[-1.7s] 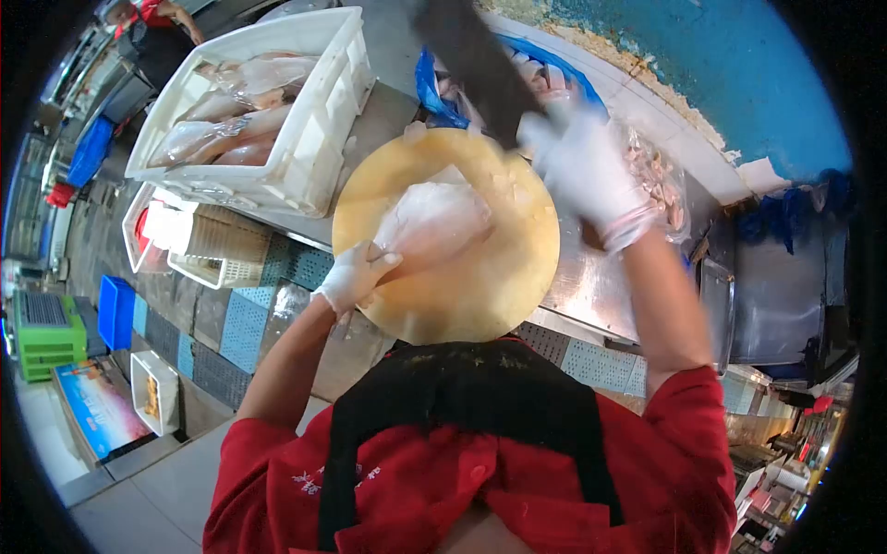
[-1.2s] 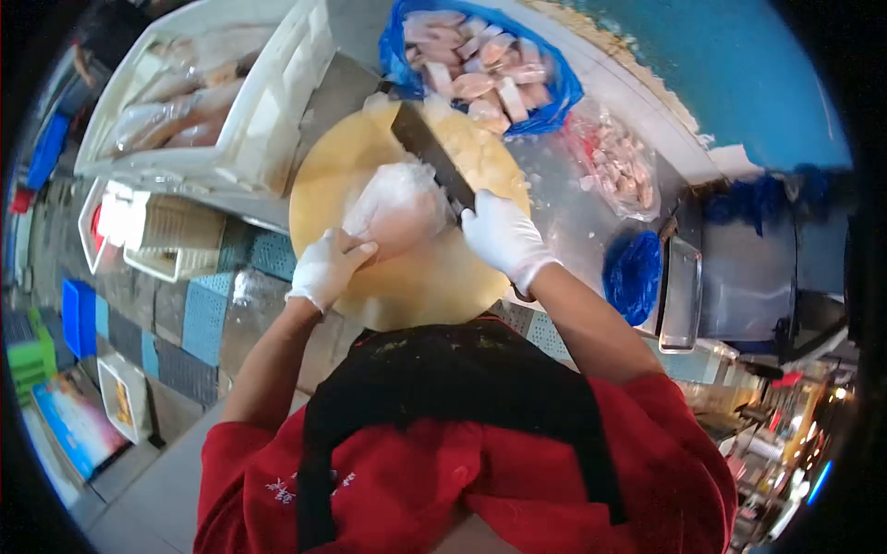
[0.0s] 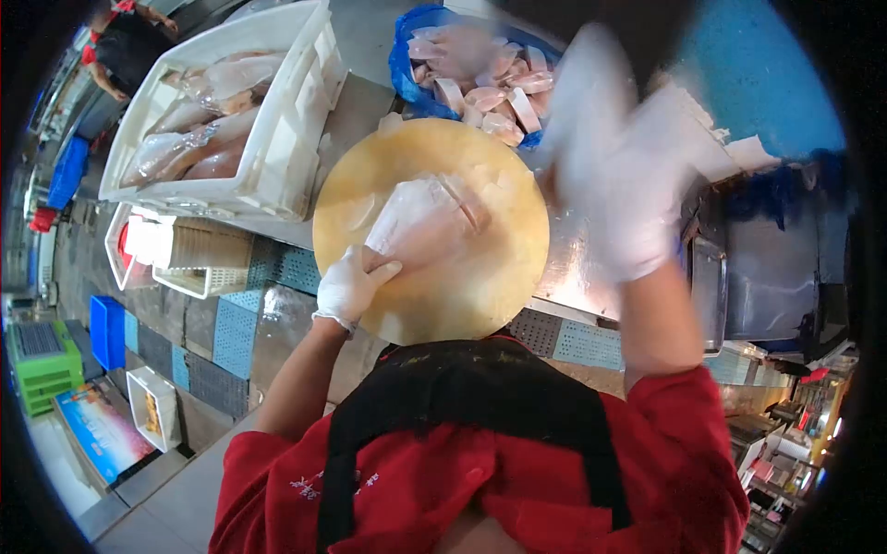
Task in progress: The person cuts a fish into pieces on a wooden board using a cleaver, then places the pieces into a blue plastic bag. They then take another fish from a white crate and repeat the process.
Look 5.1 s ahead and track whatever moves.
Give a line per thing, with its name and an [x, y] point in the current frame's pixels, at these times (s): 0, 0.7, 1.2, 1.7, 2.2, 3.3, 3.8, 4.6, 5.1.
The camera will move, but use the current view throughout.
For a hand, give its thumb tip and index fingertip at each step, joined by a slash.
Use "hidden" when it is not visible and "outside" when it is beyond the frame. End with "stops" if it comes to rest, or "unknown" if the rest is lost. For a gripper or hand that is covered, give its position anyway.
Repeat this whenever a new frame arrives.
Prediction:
cleaver: [617, 28] [507, 87] [449, 127] [452, 183] [460, 101] [450, 153] [447, 188] [440, 157] [423, 184]
left hand: [395, 266]/[373, 265] [400, 249]/[378, 250] [403, 253]/[387, 249] [403, 253]/[385, 253] [407, 252]/[390, 255] [418, 250]/[386, 210] [412, 264]/[376, 222] [415, 249]/[382, 206] [421, 248]/[391, 218]

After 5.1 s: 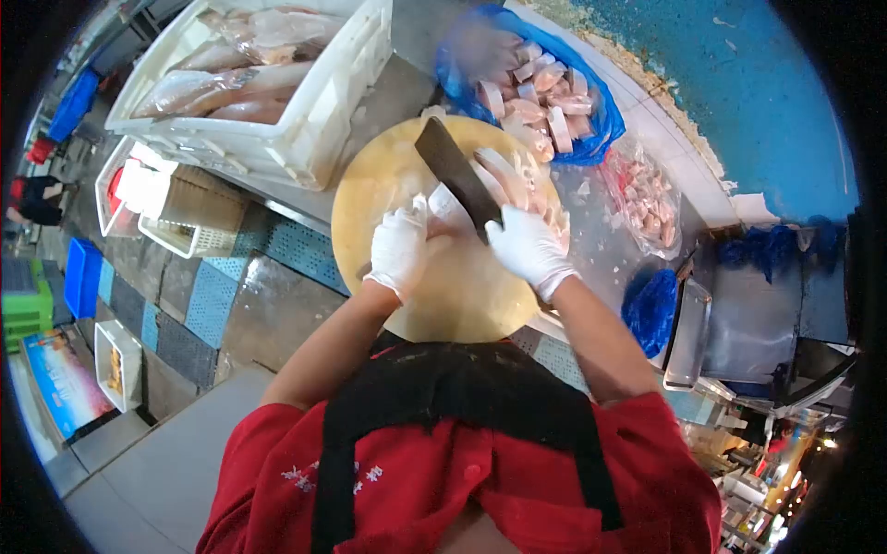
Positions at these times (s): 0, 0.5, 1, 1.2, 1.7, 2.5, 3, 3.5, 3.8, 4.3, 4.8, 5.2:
cleaver: [460, 177] [447, 143] [466, 102] [451, 173] [430, 186] [409, 146] [375, 180] [420, 242] [437, 160] [422, 222] [391, 244] [430, 225]
pale pink fish: [446, 212] [447, 208] [433, 225] [425, 232] [422, 237] [415, 250] [408, 258] [419, 282] [423, 278] [422, 271] [401, 275] [406, 267]
left hand: [445, 240]/[420, 205] [442, 236]/[422, 193] [402, 268]/[392, 233] [402, 266]/[393, 234] [411, 262]/[403, 242] [404, 280]/[387, 265] [396, 278]/[384, 280] [410, 284]/[407, 279] [408, 281]/[403, 277] [410, 273]/[399, 275] [394, 274]/[385, 276] [397, 271]/[387, 270]
right hand: [490, 229]/[503, 217] [488, 183]/[500, 153] [493, 170]/[518, 177] [482, 199]/[491, 190] [463, 221]/[477, 220] [464, 232]/[484, 229] [439, 252]/[456, 243] [462, 276]/[475, 275] [481, 244]/[500, 242] [469, 264]/[481, 261] [438, 278]/[452, 273] [476, 276]/[492, 273]

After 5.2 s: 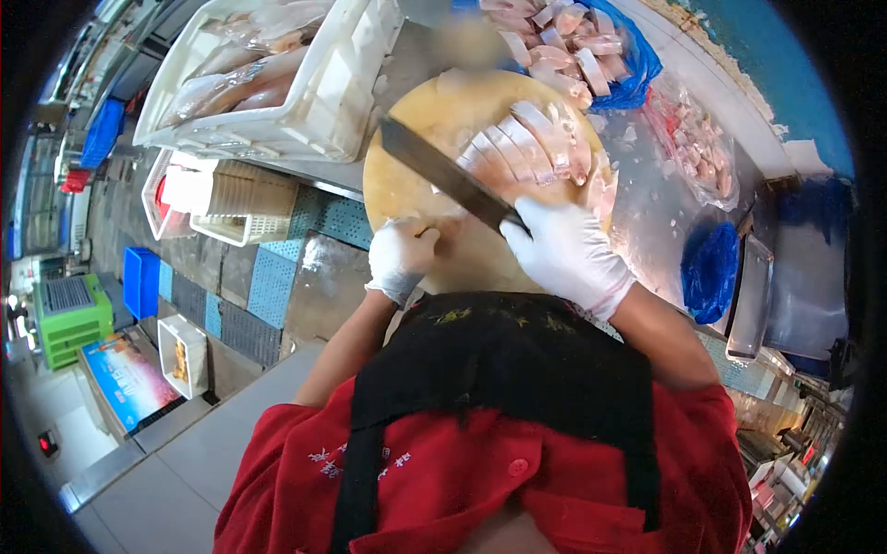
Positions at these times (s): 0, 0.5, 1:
cleaver: [452, 179] [431, 225] [464, 242]
pale pink fish: [443, 229] [398, 243] hidden
left hand: [434, 233]/[425, 233] [395, 239]/[386, 242] [451, 133]/[416, 90]
right hand: [507, 229]/[525, 225] [505, 251]/[507, 245] [512, 275]/[521, 231]

